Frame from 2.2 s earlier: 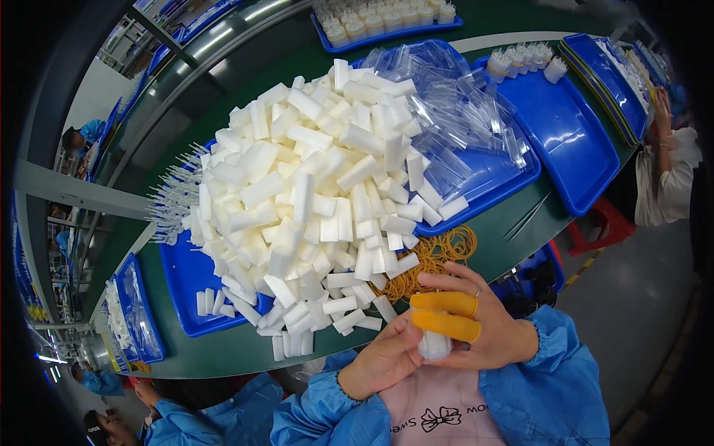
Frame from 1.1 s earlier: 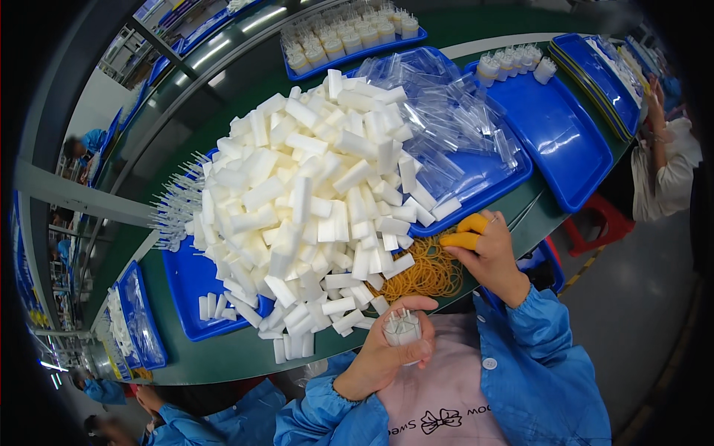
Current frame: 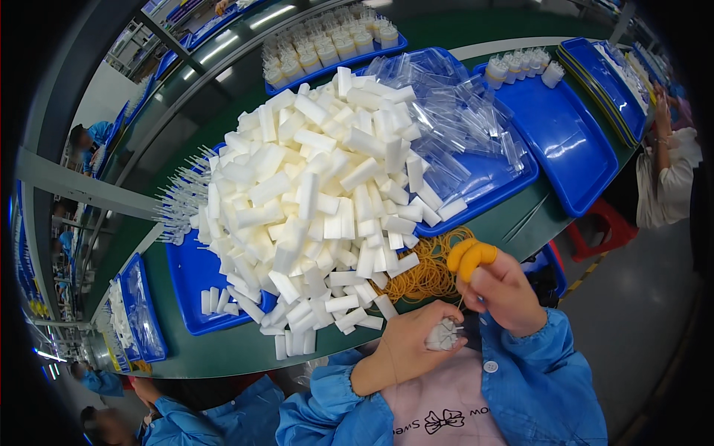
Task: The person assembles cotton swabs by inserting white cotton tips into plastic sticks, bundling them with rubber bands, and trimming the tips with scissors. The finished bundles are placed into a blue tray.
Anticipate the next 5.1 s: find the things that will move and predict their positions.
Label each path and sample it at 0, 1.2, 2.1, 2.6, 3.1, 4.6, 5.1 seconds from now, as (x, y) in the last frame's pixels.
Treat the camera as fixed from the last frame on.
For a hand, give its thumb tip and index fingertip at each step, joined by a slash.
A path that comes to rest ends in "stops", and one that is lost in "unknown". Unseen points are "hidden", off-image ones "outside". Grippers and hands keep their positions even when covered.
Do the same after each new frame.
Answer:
bundle of white foam tips on plastic sticks: (444, 334) (431, 330) (414, 320) (427, 317) (442, 323) (435, 322) (439, 327)
yellow rubber band: (459, 306) hidden (417, 329) (428, 325) (438, 331) (433, 327) (439, 332)
metal tweezers: (513, 272) (513, 272) (513, 272) (562, 234) (516, 262) (507, 257) (512, 249)
left hand: (460, 344)/(454, 315) (416, 330)/(403, 267) (418, 340)/(429, 284) (435, 330)/(436, 283) (453, 345)/(447, 292) (439, 331)/(454, 306) (425, 310)/(454, 294)
right hand: (475, 279)/(459, 275) (428, 340)/(419, 302) (548, 260)/(542, 238) (545, 234)/(542, 229) (495, 279)/(478, 279) (489, 277)/(472, 276) (501, 262)/(484, 260)

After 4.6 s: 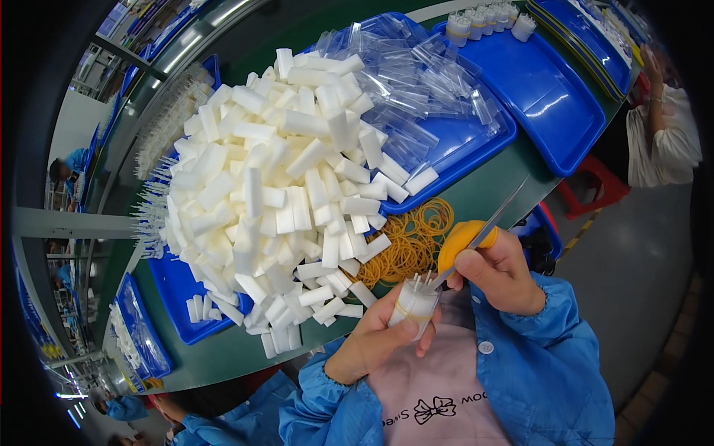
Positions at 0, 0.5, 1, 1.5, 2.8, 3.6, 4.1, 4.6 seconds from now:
metal tweezers: (482, 234) (488, 224) (483, 232) (478, 234) (517, 218) (496, 175) stops
left hand: (415, 320)/(435, 287) (398, 298)/(435, 273) (391, 293)/(432, 280) (391, 290)/(437, 280) (383, 281)/(438, 288) (415, 323)/(419, 269) (411, 323)/(421, 273) (404, 312)/(418, 273)
right hand: (466, 257)/(446, 256) (479, 238)/(460, 237) (470, 247)/(452, 244) (464, 255)/(445, 251) (477, 239)/(461, 236) (418, 348)/(403, 283) stops

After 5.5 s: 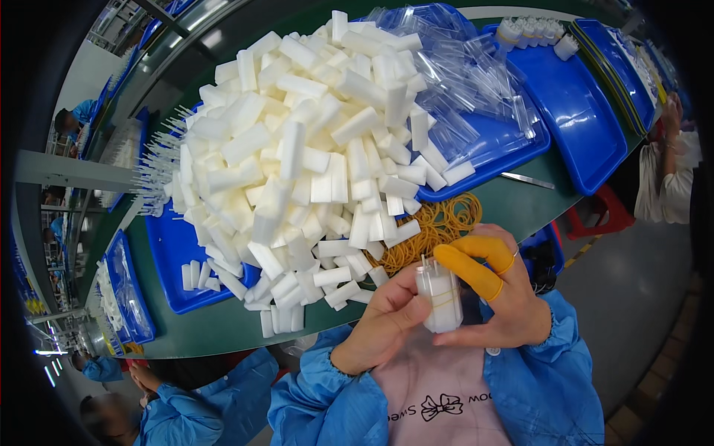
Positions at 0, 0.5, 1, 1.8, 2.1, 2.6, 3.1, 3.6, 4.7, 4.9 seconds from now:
bundle of white foam tips on plastic sticks: (440, 298) (437, 295) (435, 291) (474, 300) (460, 266) (458, 273) (465, 267) (590, 81) hidden hidden
yellow rubber band: (442, 298) (439, 298) (439, 297) (476, 299) (463, 265) (461, 268) (468, 262) hidden hidden hidden
left hand: (428, 299)/(442, 264) (430, 302)/(443, 264) (419, 291)/(446, 262) (450, 319)/(468, 272) (437, 317)/(422, 255) (440, 318)/(425, 264) (446, 313)/(433, 258) (197, 315)/(208, 313) (175, 200)/(165, 182) (174, 196)/(167, 179)
right hand: (438, 336)/(442, 266) (435, 332)/(438, 262) (433, 334)/(443, 252) (489, 340)/(459, 264) (500, 269)/(457, 221) (496, 275)/(450, 231) (507, 256)/(456, 225) (588, 83)/(593, 67) (553, 48)/(555, 18) (531, 97)/(531, 78)

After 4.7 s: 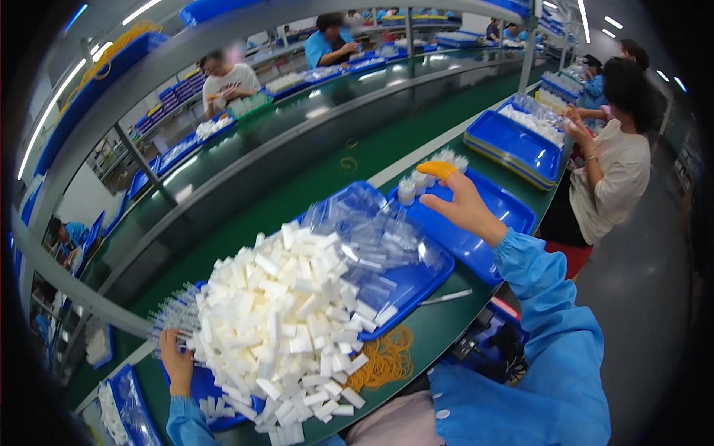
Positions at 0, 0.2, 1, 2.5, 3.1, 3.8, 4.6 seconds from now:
pronged plastic stick holder: hidden hidden (238, 427) (373, 406) (367, 399) (378, 401) (368, 393)
white foam tip: hidden hidden hidden (366, 322) (386, 344) (387, 379) (366, 385)
left hand: (188, 348)/(180, 334) (186, 346)/(180, 332) (237, 436)/(227, 431) (372, 426)/(360, 414) (359, 417)/(355, 406) (369, 425)/(382, 415) (367, 411)/(361, 398)
right hand: (429, 200)/(426, 172) (410, 253)/(408, 240) (356, 305)/(361, 286) (387, 387)/(376, 368) (399, 344)/(397, 329) (399, 372)/(392, 367) (404, 324)/(394, 305)

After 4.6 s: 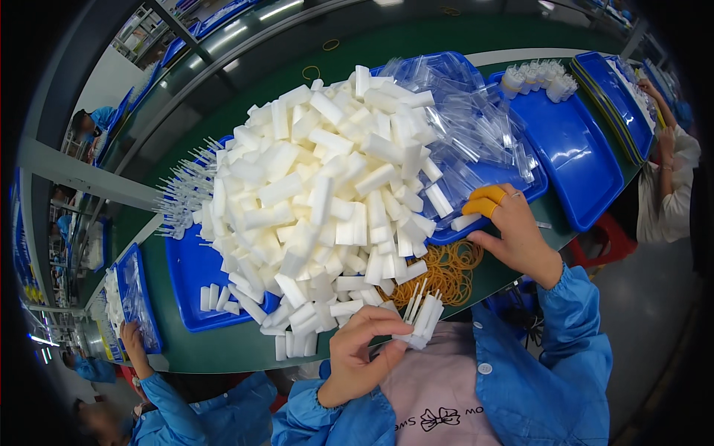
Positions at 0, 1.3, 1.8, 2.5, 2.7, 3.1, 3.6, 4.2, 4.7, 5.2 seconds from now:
pronged plastic stick holder: (416, 322) (425, 330) (426, 330) (431, 331) (435, 329) (418, 319) (423, 315) (430, 318) (436, 321) (436, 323)
white foam tip: (465, 221) (452, 289) (444, 316) (435, 325) (439, 319) (422, 309) (429, 307) hidden hidden hidden
white foam tip: (440, 201) (440, 201) (440, 201) (440, 201) (440, 201) (440, 201) (438, 216) (455, 202) (458, 259) (460, 275)
left hand: (407, 345)/(406, 326) (416, 361)/(423, 352) (423, 361)/(423, 350) (422, 350)/(416, 326) (424, 355)/(422, 333) (406, 343)/(408, 325) (407, 336)/(409, 321) unknown
right hand: (475, 237)/(471, 210) (463, 278)/(446, 248) (452, 314)/(433, 288) (441, 317)/(420, 287) (441, 319)/(420, 286) (448, 216)/(455, 196) (458, 216)/(459, 205) (460, 208)/(461, 200) (470, 242)/(459, 235) (462, 260)/(459, 254)

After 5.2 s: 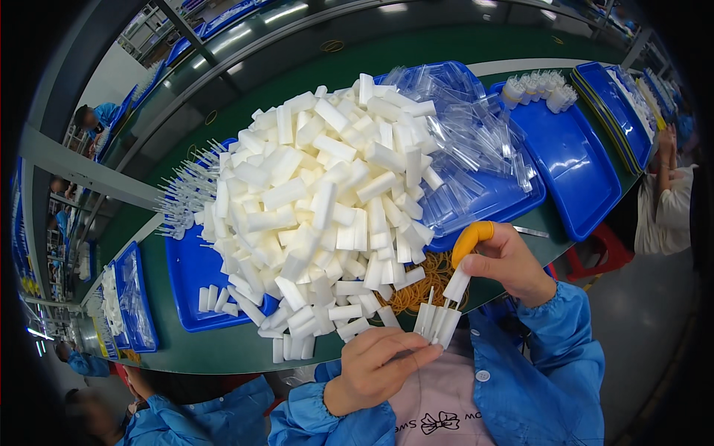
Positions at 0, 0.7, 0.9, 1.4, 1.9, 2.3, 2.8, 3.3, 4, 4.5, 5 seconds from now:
pronged plastic stick holder: (434, 328) (428, 333) (426, 329) (416, 323) (419, 323) (421, 322) (414, 321) stops
white foam tip: (459, 281) (436, 338) (433, 335) (424, 329) (428, 330) (431, 330) (423, 327) (427, 322) (423, 322) (424, 330) (428, 331)
white foam tip: hidden hidden hidden hidden hidden hidden (458, 253) (459, 276) (457, 280) (454, 300) (424, 319)
left hand: (411, 362)/(435, 346) (430, 369)/(397, 323) (429, 364)/(394, 326) (416, 354)/(386, 327) (415, 353)/(389, 327) (417, 354)/(390, 326) (411, 351)/(384, 325) (415, 346)/(390, 328) (411, 347)/(390, 332) (409, 351)/(389, 337) (411, 345)/(396, 334)
right hand: (461, 266)/(458, 260) (443, 330)/(444, 315) (440, 327)/(441, 310) (471, 242)/(472, 226) (468, 241)/(469, 219) (433, 251)/(435, 221) (458, 257)/(454, 229) (463, 277)/(458, 239) (469, 268)/(471, 243) (467, 288)/(471, 274) (434, 319)/(441, 298)

